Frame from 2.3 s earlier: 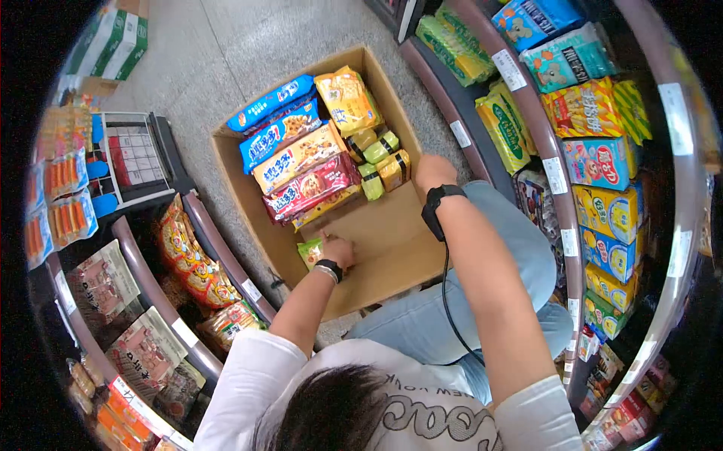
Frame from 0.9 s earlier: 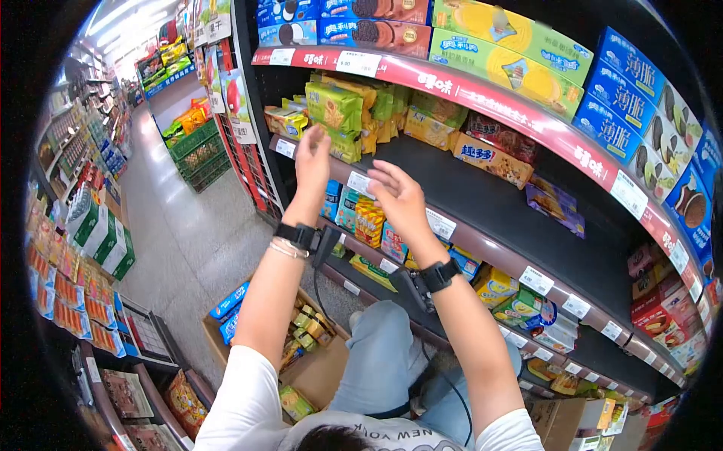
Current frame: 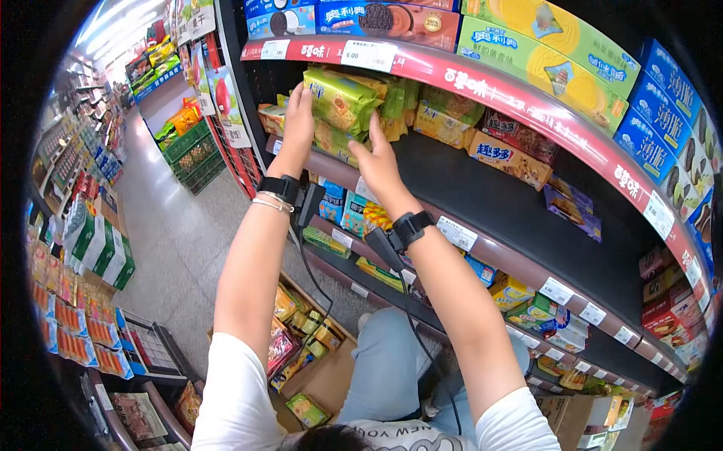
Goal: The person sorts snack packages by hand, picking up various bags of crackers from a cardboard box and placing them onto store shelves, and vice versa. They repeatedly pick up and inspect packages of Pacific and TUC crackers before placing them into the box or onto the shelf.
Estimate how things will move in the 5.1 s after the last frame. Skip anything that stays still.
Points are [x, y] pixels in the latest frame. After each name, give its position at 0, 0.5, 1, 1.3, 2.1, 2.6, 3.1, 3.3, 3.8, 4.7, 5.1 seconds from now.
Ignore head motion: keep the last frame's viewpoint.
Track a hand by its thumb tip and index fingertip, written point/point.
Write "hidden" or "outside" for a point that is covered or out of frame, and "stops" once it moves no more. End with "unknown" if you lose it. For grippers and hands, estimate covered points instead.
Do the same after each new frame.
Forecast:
green Pacific cracker pack: [341, 101] [364, 230] [424, 311] [449, 317] [447, 329] [392, 338] [273, 384] [276, 391] [303, 405] [310, 410] [310, 410]
left hand: [307, 89]/[309, 82] [325, 237]/[319, 217] [392, 326]/[388, 302] [411, 330]/[405, 306] [433, 340]/[422, 310] [386, 354]/[381, 331] [269, 385]/[249, 365] [274, 393]/[261, 382] [299, 404]/[287, 398] [322, 324]/[323, 318] [350, 158]/[321, 137]
right hand: [349, 143]/[374, 113] [388, 248]/[404, 215] [444, 325]/[452, 303] [463, 333]/[476, 305] [443, 361]/[445, 334] [405, 359]/[402, 342] [297, 397]/[296, 376] [296, 395]/[292, 379] [302, 378]/[301, 366] [344, 350]/[342, 340] [425, 332]/[419, 326]

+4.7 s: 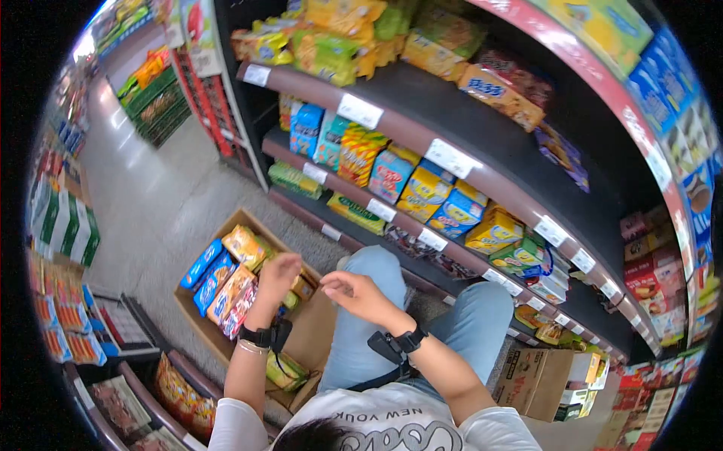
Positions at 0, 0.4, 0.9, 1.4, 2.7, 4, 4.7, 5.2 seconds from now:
green Pacific cracker pack: [325, 55] [325, 55] [317, 59] [338, 53] [453, 200] [459, 294] [459, 286] [379, 290]
left hand: [298, 266]/[298, 259] [339, 71]/[307, 48] [311, 40]/[285, 29] [330, 56]/[302, 29] [414, 191]/[407, 155] [452, 269]/[442, 246] [435, 287]/[424, 264] [343, 296]/[333, 270]
right hand: [328, 293]/[324, 282] [421, 267]/[414, 260] [443, 265]/[440, 256] [399, 106]/[414, 83] [474, 221]/[477, 207] [456, 329]/[461, 290] [488, 297]/[489, 283] [411, 294]/[413, 274]

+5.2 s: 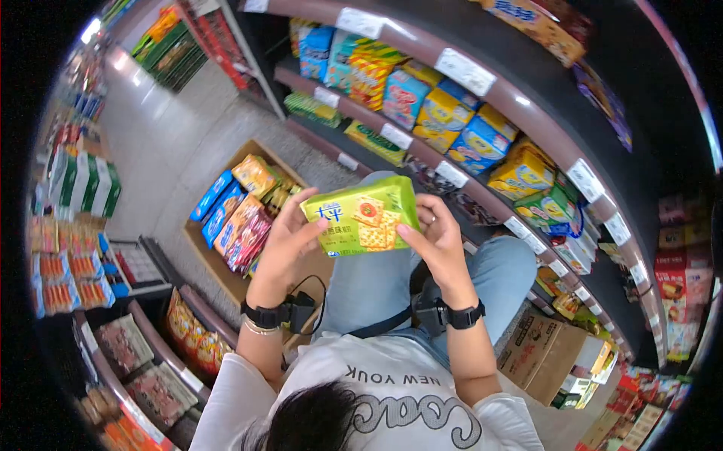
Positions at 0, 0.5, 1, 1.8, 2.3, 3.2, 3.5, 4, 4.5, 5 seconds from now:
green Pacific cracker pack: [361, 216] [240, 267] [260, 298] [282, 301] [283, 304] [265, 307] stops
yellow Pacific cracker pack: outside outside outside outside outside outside outside outside outside [347, 19]
left hand: [323, 221]/[318, 192] [247, 280]/[230, 252] [254, 288]/[248, 283] [274, 292]/[273, 278] [276, 292]/[274, 286] [311, 77]/[310, 57] outside outside outside [295, 25]/[287, 17]
right hand: [401, 227]/[408, 202] [251, 272]/[243, 251] [254, 279]/[252, 263] [265, 266]/[265, 257] [270, 262]/[271, 253] [350, 114]/[345, 105] [369, 18]/[368, 2] outside outside [395, 39]/[408, 21]

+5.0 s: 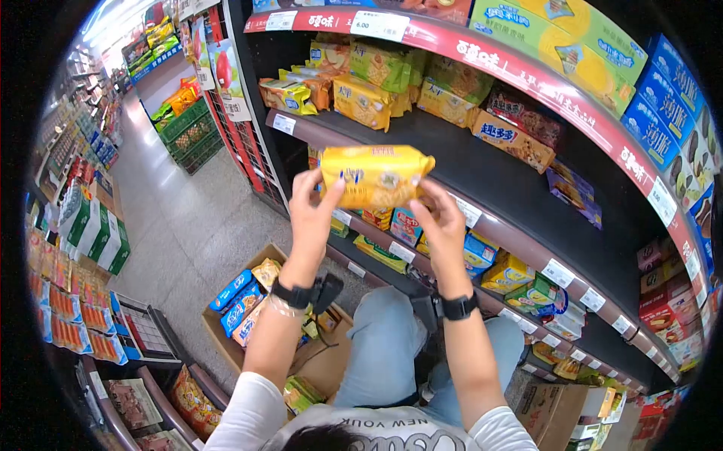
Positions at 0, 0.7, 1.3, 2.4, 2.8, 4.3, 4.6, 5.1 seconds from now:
yellow Pacific cracker pack: [374, 177] [405, 308] [425, 312] [397, 317] [347, 325] [286, 395] stops
left hand: [338, 184]/[329, 172] [366, 307]/[362, 299] [393, 314]/[381, 292] [369, 323]/[367, 304] [322, 324]/[315, 310] [282, 395]/[268, 381] [285, 398]/[271, 381] [280, 394]/[273, 378]
right hand: [412, 204]/[419, 184] [433, 314]/[442, 303] [438, 326]/[442, 308] unknown

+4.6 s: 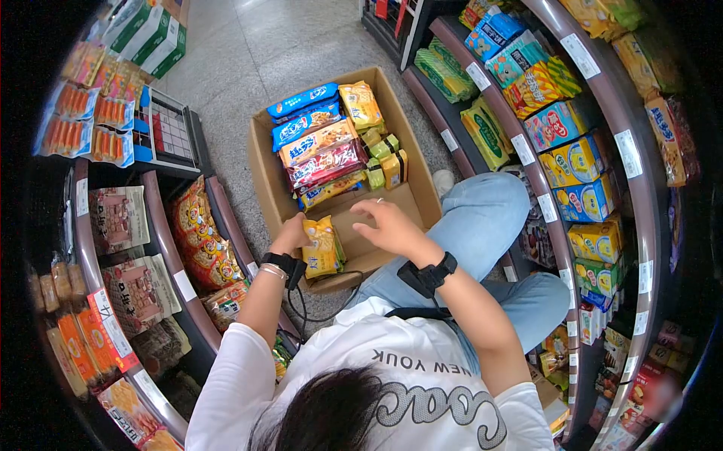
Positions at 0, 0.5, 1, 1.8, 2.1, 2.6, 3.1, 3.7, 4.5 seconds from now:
yellow Pacific cracker pack: [320, 246] [319, 244] [319, 248] [339, 248] [353, 248] stops
yellow Pacific cracker pack: [585, 2] [585, 2] [585, 2] [585, 2] [585, 2] [585, 2] outside [600, 4] [541, 182]
left hand: [313, 247]/[305, 221] [307, 239]/[307, 217] [303, 234]/[299, 229] [529, 176]/[530, 156] [600, 134]/[598, 112] [596, 1]/outside outside outside [518, 160]/[509, 130]
right hand: [357, 227]/[356, 209] [361, 226]/[359, 209] [367, 226]/[366, 209] [515, 182]/[512, 170] [605, 161]/[602, 149] [635, 64]/[629, 52] [611, 20]/[608, 20] [631, 32]/[626, 28] [575, 213]/[582, 197]

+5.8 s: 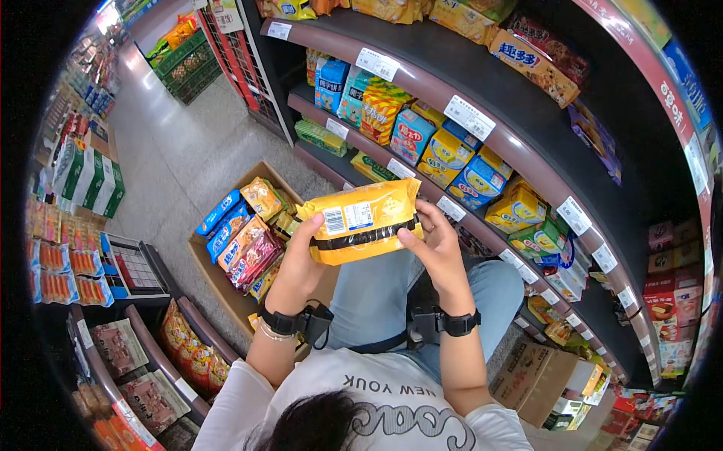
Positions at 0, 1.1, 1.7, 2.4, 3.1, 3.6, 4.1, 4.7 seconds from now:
yellow Pacific cracker pack: [361, 222] [256, 275] [317, 261] [324, 252] [321, 247] [328, 259] stops
left hand: [317, 216]/[338, 206] [250, 279]/[244, 265] [313, 257]/[303, 254] [326, 262]/[326, 263] [319, 260]/[324, 260] [299, 229]/[304, 228] [369, 152]/[373, 141] [359, 3]/outside
right hand: [401, 232]/[411, 202] [288, 283]/[272, 270] [300, 207]/[299, 195] [318, 262]/[322, 253] [314, 248]/[317, 245] [298, 198]/[298, 193] [406, 149]/[409, 137] [414, 27]/[424, 11]

